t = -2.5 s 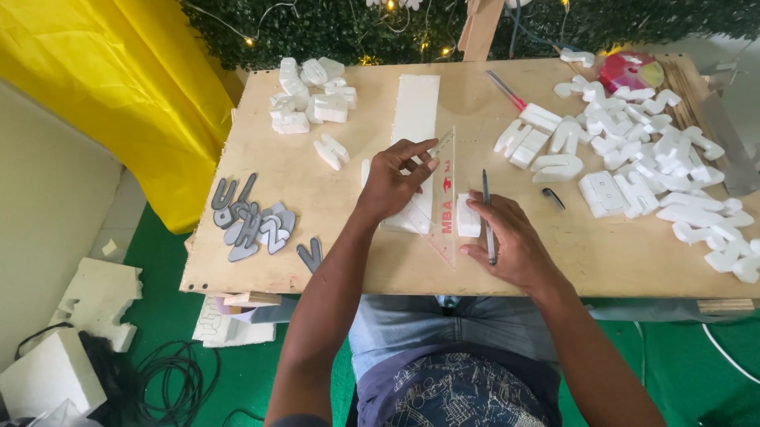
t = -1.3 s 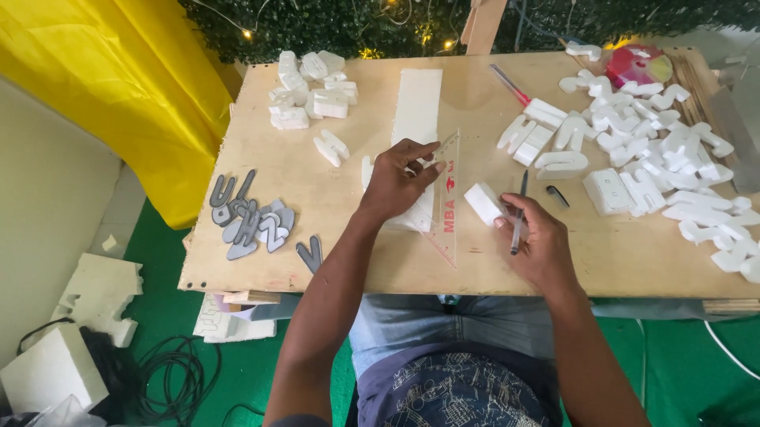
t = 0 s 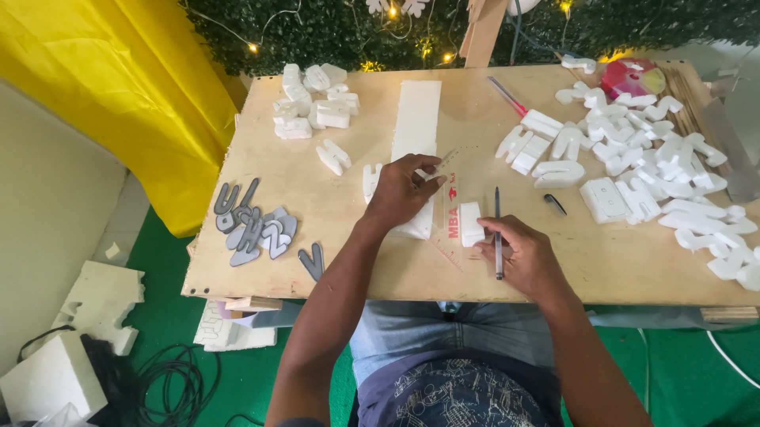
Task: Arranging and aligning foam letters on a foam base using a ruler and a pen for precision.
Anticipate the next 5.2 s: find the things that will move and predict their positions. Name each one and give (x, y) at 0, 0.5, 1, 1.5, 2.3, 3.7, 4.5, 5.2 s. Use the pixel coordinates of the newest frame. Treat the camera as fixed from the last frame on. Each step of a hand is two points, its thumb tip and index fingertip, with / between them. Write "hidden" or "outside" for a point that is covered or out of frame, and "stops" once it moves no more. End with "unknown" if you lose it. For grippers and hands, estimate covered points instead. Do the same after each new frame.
grey ballpoint pen: (498, 232) (493, 235) (492, 234) (491, 234) (491, 234) (490, 234) (515, 228) (498, 229)
left hand: (437, 181)/(437, 163) (436, 185)/(439, 161) (438, 185)/(442, 160) (441, 187)/(445, 164) (460, 252)/(468, 180) (466, 254)/(464, 186) stops
right hand: (477, 248)/(477, 223) (474, 252)/(473, 225) (475, 248)/(473, 223) (475, 249)/(474, 224) (477, 249)/(478, 227) (478, 248)/(476, 226) (504, 227)/(493, 204) (489, 230)/(482, 212)

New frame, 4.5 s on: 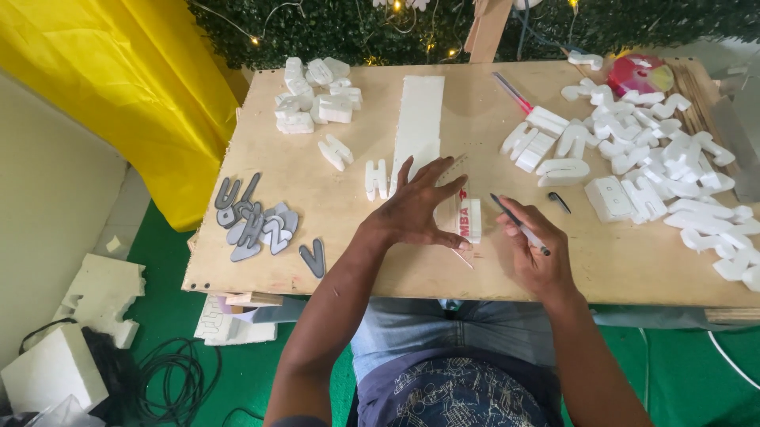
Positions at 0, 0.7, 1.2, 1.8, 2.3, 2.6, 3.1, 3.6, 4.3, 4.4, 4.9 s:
clear triangular ruler with red lettering: (454, 208) (454, 208) (454, 209) (453, 209) (453, 208) (453, 211) (448, 205) (424, 180) (427, 184) stops
grey ballpoint pen: (520, 224) (503, 225) (501, 226) (497, 251) (527, 267) (524, 239) (517, 242) (517, 241) (497, 213) (491, 216) (563, 216)
thick white foam letter: (470, 221) (470, 221) (470, 221) (470, 221) (470, 221) (470, 221) (470, 221) (470, 221) (471, 217) (471, 216) (539, 209)
left hand: (470, 250)/(468, 182) (471, 251)/(468, 182) (469, 252)/(469, 183) (471, 251)/(469, 181) (471, 253)/(468, 180) (461, 236)/(466, 166) (451, 179)/(454, 145) (415, 151)/(414, 128) (419, 154)/(416, 131) (421, 155)/(418, 132) (425, 160)/(423, 136)
right hand: (509, 223)/(498, 200) (494, 226)/(487, 208) (491, 226)/(484, 209) (483, 253)/(479, 233) (511, 264)/(504, 246) (513, 241)/(505, 224) (502, 245)/(496, 228) (500, 247)/(497, 229) (467, 236)/(483, 199) (466, 238)/(477, 204) (544, 230)/(547, 201)

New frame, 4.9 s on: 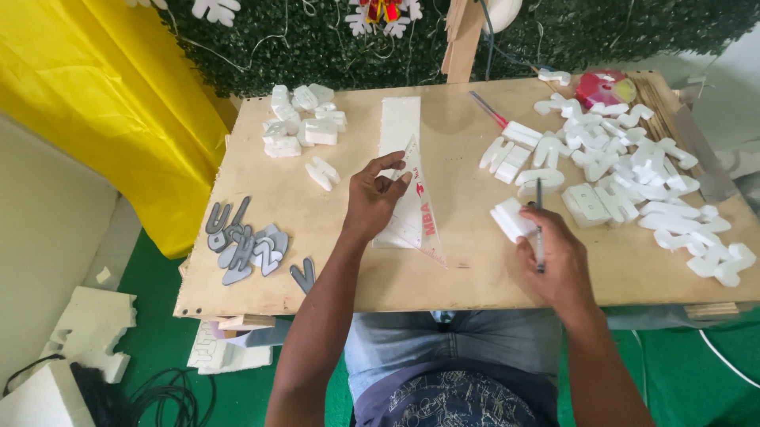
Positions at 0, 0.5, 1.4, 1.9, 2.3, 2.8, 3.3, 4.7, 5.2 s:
clear triangular ruler with red lettering: (413, 205) (416, 209) (418, 208) (420, 211) (421, 210) (420, 210) (420, 211) (424, 220) (424, 222)
grey ballpoint pen: (539, 225) (594, 232) (552, 179) (547, 180) (550, 190) (508, 225) (501, 232) (463, 248) (463, 247)
thick white foam letter: (513, 219) (571, 226) (562, 228) stops
thick white V-shaped foam letter: (539, 181) (539, 181) (536, 186) (531, 190) (517, 191) (481, 227) (466, 225) (445, 231) (444, 231)
left hand: (406, 178)/(403, 156) (409, 181)/(406, 158) (414, 182)/(410, 160) (415, 183)/(411, 160) (414, 184)/(409, 160) (415, 185)/(410, 160) (417, 191)/(412, 161) (428, 203)/(424, 170) (427, 205)/(424, 175)
right hand: (523, 239)/(524, 212) (579, 244)/(583, 217) (540, 199)/(542, 169) (541, 201)/(536, 179) (522, 208)/(534, 180) (488, 236)/(495, 217) (481, 252)/(486, 223) (468, 258)/(458, 234) (466, 258)/(458, 233)

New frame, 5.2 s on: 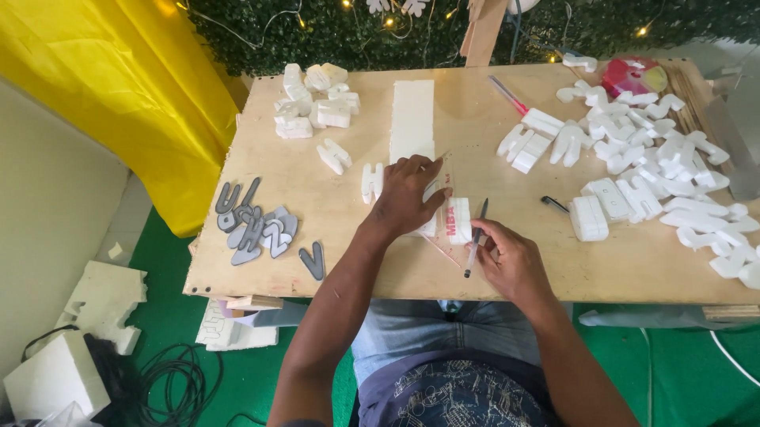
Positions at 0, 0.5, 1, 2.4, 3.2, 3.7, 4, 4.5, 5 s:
grey ballpoint pen: (476, 237) (474, 237) (475, 237) (479, 238) (491, 227) (488, 228) stops
left hand: (441, 193)/(440, 162) (444, 194)/(443, 169) (444, 196)/(443, 173) (451, 236)/(454, 186) (451, 240)/(455, 190) stops
right hand: (479, 248)/(472, 223) (477, 249)/(472, 225) (476, 249)/(472, 225) (477, 247)/(473, 225) (487, 230)/(474, 210) (472, 239)/(477, 210) stops

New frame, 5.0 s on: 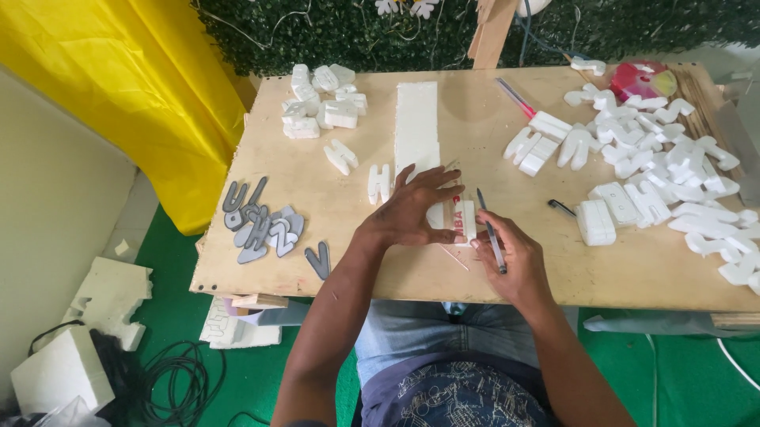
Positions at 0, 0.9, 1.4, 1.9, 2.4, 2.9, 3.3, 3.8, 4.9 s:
grey ballpoint pen: (492, 230) (493, 228) (491, 228) (491, 257) (523, 261) (489, 221) (490, 223) (597, 218) (624, 221)
thick white V-shaped foam letter: (464, 223) (464, 224) (464, 224) (464, 224) (464, 224) (464, 222) (468, 220) (480, 217) (480, 217)
left hand: (461, 242)/(464, 189) (460, 243)/(464, 191) (462, 241)/(464, 190) (461, 241)/(463, 191) (461, 239)/(461, 189) (456, 237)/(461, 188) (443, 232)/(447, 183) stops
right hand: (474, 244)/(479, 211) (482, 230)/(476, 211) (478, 229)/(472, 213) (477, 260)/(472, 241) (510, 263)/(501, 243) (472, 244)/(472, 215) (469, 245)/(471, 218) (569, 231)/(580, 210) (586, 228)/(607, 211)

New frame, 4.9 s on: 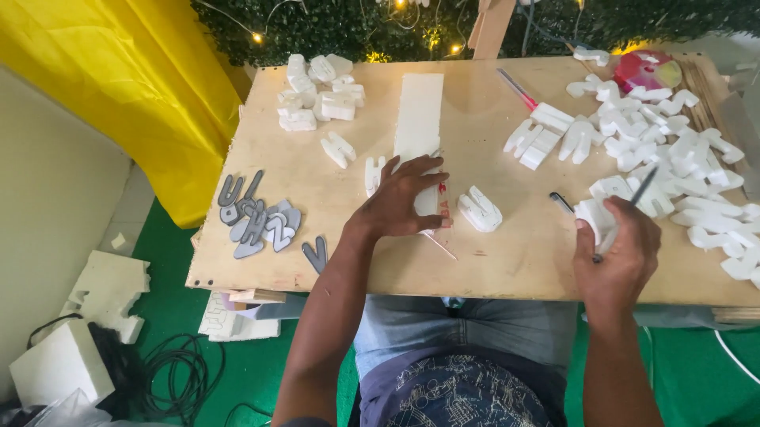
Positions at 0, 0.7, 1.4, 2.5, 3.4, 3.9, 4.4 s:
clear triangular ruler with red lettering: (433, 204) (432, 204) (434, 203) (435, 181) (436, 193) (424, 199) (425, 201)
grey ballpoint pen: (626, 213) (519, 215) (512, 215) stops
left hand: (445, 227)/(448, 179) (442, 226)/(447, 179) (445, 229)/(448, 178) (430, 197)/(445, 170) (460, 227)/(459, 180) (458, 227)/(449, 194) (463, 252)/(443, 176)
right hand: (587, 220)/(609, 203) (497, 222)/(501, 210) (487, 235)/(495, 208) stops

